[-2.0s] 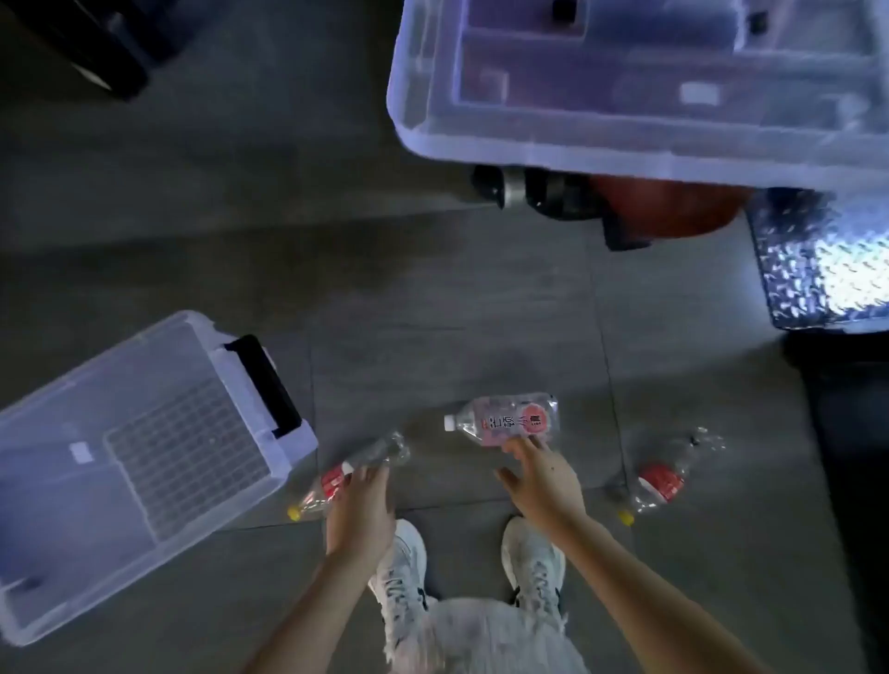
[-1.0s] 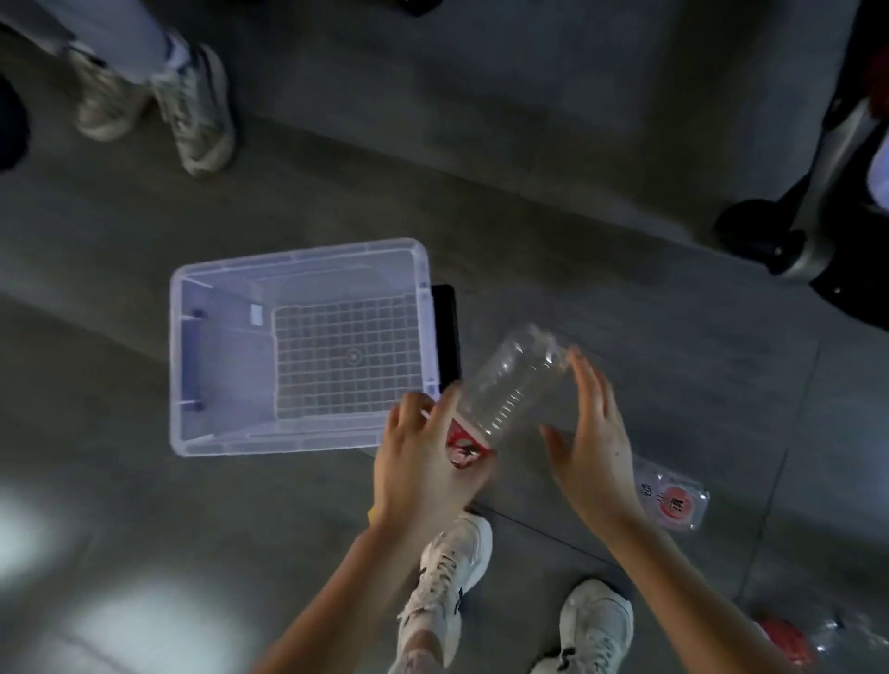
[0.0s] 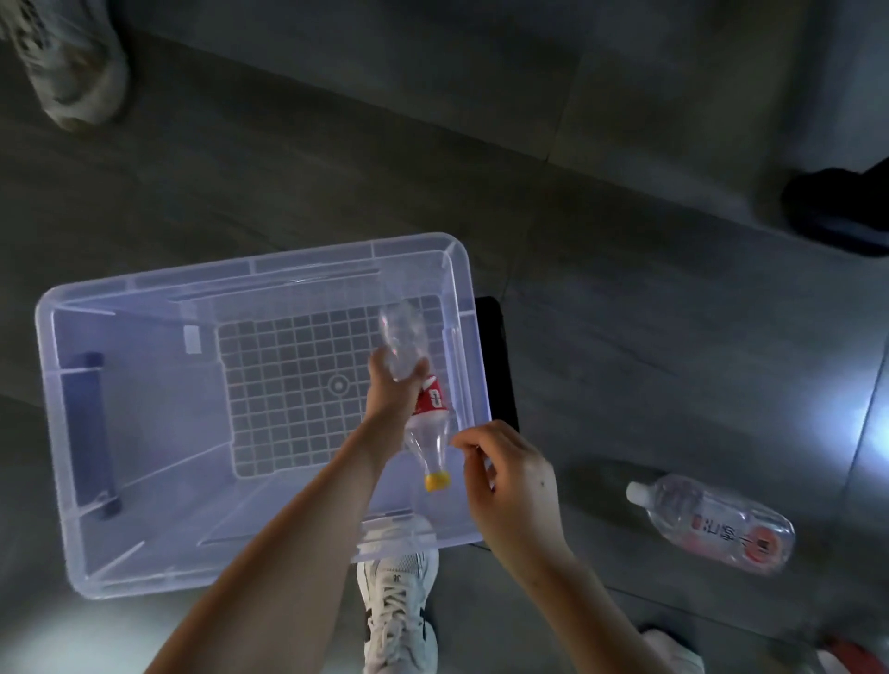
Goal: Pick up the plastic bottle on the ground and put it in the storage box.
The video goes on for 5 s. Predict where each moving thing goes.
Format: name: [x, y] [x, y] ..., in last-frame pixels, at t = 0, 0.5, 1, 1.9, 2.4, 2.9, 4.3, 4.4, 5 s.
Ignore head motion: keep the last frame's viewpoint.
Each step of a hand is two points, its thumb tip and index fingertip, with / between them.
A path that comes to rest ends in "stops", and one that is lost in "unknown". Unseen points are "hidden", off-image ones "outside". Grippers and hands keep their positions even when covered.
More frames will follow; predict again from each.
clear bottle with pink label and white cap: [714, 524] [714, 524] [714, 524] [348, 473] [363, 391] stops
clear cola bottle with red label and yellow cap: [850, 659] [850, 659] [850, 659] [850, 659] [850, 659] [850, 659] outside outside outside
left hand: [430, 358]/[402, 347] [530, 421]/[540, 410] [717, 530]/[700, 542] [358, 433]/[273, 370] [372, 374]/[344, 379] [480, 431]/[468, 416] outside outside outside
right hand: [473, 449]/[456, 446] [667, 530]/[651, 509] [720, 552]/[744, 472] [427, 558]/[471, 438] [455, 436]/[446, 410] [671, 588]/[667, 545] outside outside outside

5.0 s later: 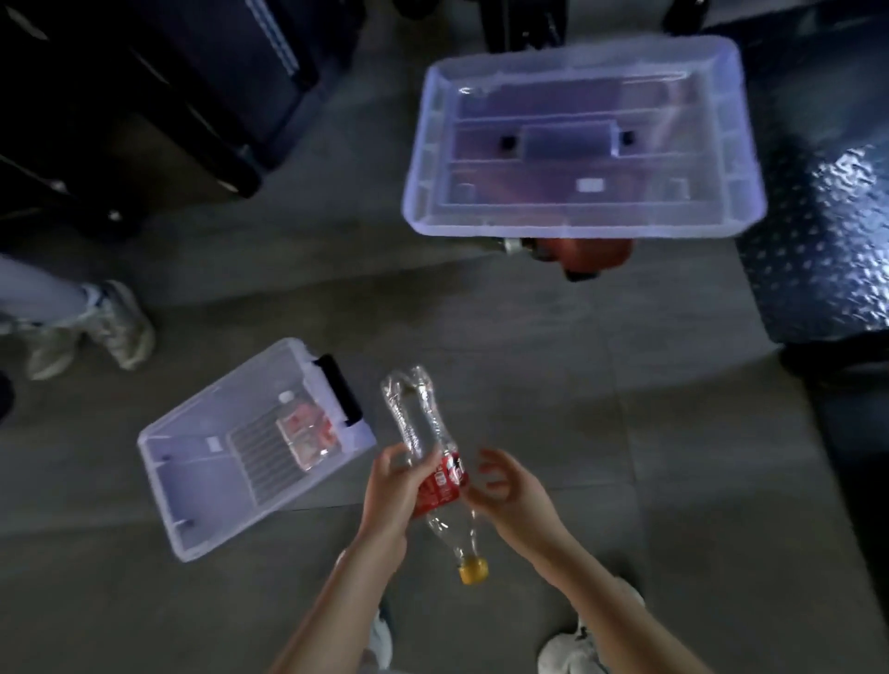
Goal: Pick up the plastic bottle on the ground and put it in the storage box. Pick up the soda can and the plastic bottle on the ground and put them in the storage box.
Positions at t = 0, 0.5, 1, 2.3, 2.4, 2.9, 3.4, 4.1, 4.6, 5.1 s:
clear cola bottle with red label and yellow cap: [435, 470] [211, 483] [257, 446] [269, 445] stops
left hand: [448, 448]/[423, 446] [219, 457]/[205, 462] [266, 434]/[252, 438] [369, 564]/[364, 580] [457, 664]/outside outside outside outside outside outside
right hand: [456, 492]/[468, 454] [226, 489]/[241, 473] [258, 460]/[261, 449] outside outside outside outside outside outside outside

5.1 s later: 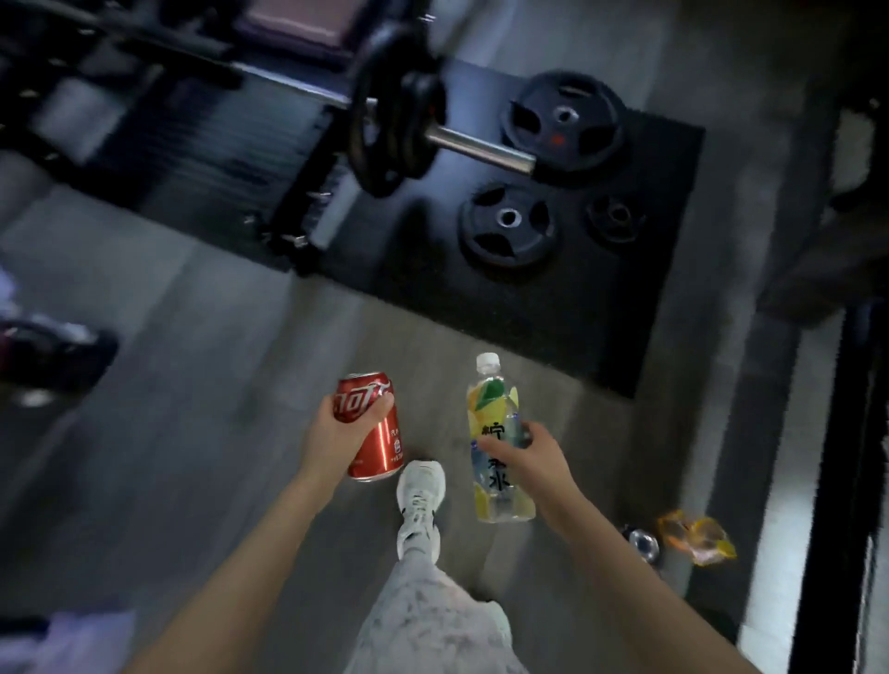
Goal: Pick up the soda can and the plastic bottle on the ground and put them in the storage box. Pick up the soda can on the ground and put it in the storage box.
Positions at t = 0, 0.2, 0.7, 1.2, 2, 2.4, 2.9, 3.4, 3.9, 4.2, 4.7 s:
red cola can: [369, 425] [206, 544] outside outside outside outside stops
lemon drink bottle with yellow label: [497, 442] [373, 505] outside outside outside outside outside stops
left hand: [397, 398]/[367, 398] [216, 506]/[202, 511] outside outside outside outside outside outside outside outside [646, 561]/[651, 527]
right hand: [476, 443]/[500, 436] [339, 525]/[375, 492] outside outside outside outside outside outside outside outside [669, 598]/[683, 600]

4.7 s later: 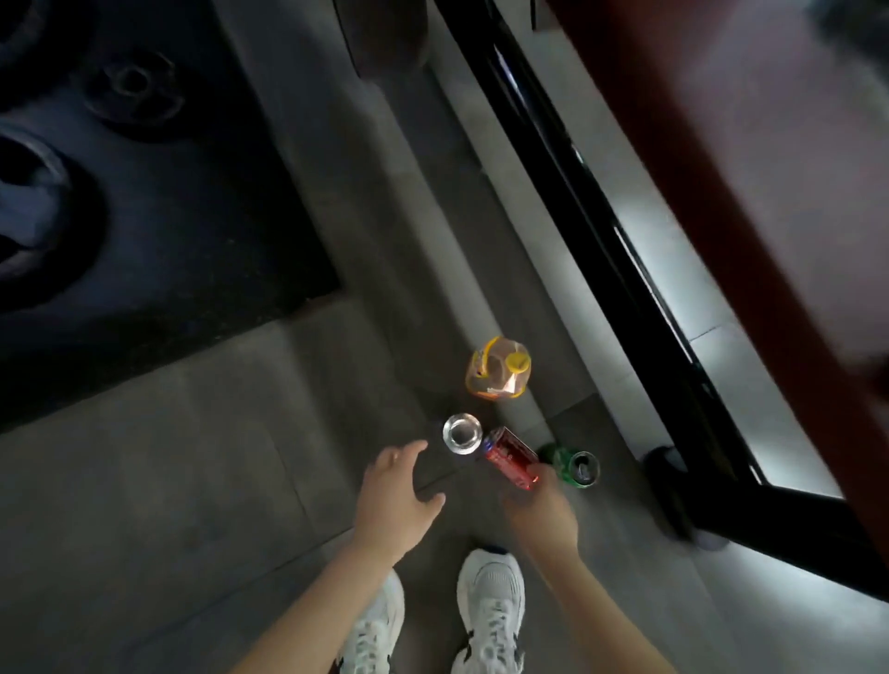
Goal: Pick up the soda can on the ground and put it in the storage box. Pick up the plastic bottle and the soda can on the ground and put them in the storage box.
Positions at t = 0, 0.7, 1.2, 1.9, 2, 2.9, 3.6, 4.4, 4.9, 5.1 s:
blue Pepsi can: [463, 434] [439, 438] outside hidden hidden hidden outside hidden hidden hidden
red cola can: [513, 457] [502, 459] [474, 653] hidden hidden hidden outside outside outside hidden
left hand: [444, 490]/[425, 437] [457, 461]/[429, 414] outside/[103, 664] unknown
right hand: [504, 492]/[522, 471] [487, 471]/[514, 443] outside/[481, 592] unknown

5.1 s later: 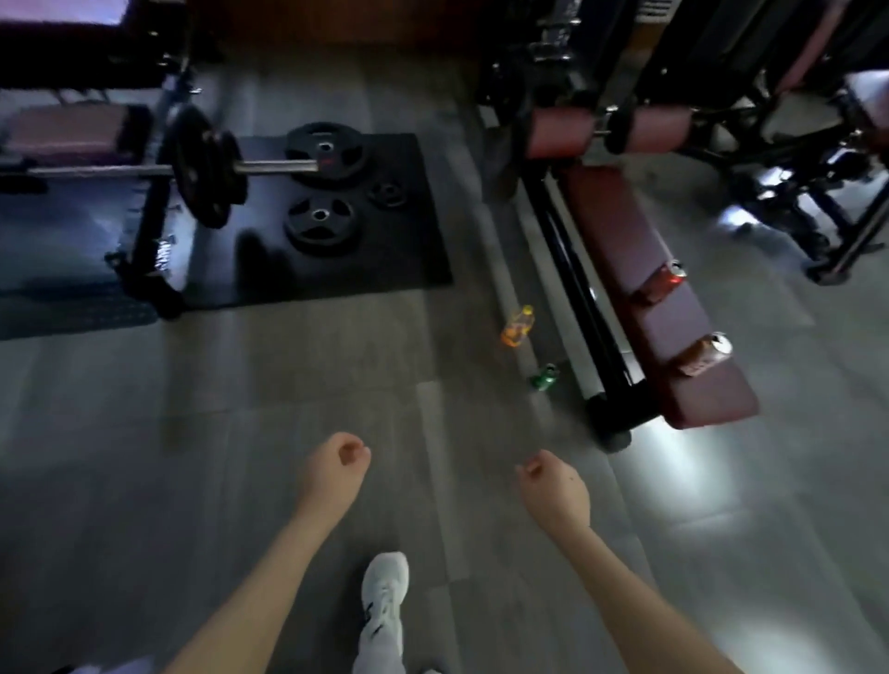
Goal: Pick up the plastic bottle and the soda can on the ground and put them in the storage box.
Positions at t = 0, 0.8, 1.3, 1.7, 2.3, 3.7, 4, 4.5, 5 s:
orange drink bottle with yellow cap: [518, 327] [518, 327] [518, 327] [520, 326] [519, 326] [198, 548] outside outside outside
green soda can: [545, 377] [545, 377] [545, 377] [545, 364] [545, 338] [286, 359] [68, 666] outside outside
left hand: [366, 453]/[364, 453] [550, 298]/[539, 292] [537, 322]/[516, 304] [523, 320]/[517, 317] [531, 318]/[523, 312] outside/[58, 666] unknown
right hand: [521, 465]/[527, 479] [588, 330]/[601, 341] [539, 357]/[559, 361] [539, 359]/[554, 360] [540, 334]/[555, 333] [287, 360]/[301, 332] outside/[99, 605] outside outside

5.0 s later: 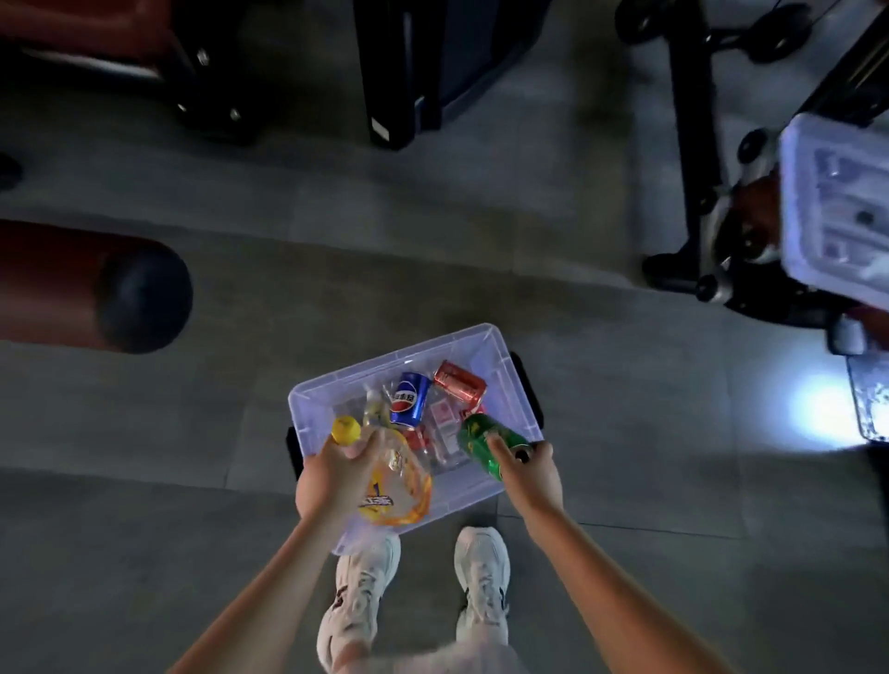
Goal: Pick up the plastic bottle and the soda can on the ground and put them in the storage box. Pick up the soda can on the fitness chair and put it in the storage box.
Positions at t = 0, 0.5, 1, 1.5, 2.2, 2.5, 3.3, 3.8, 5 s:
orange drink bottle with yellow cap: [386, 475] [403, 453] [372, 475] stops
green soda can: [495, 445] [456, 415] [450, 449] [450, 449] hidden hidden hidden hidden hidden
left hand: [380, 424]/[367, 447] [385, 400]/[379, 434] [473, 382]/[466, 402] unknown
right hand: [492, 432]/[509, 460] [449, 427]/[468, 418] [566, 448]/[562, 474] unknown

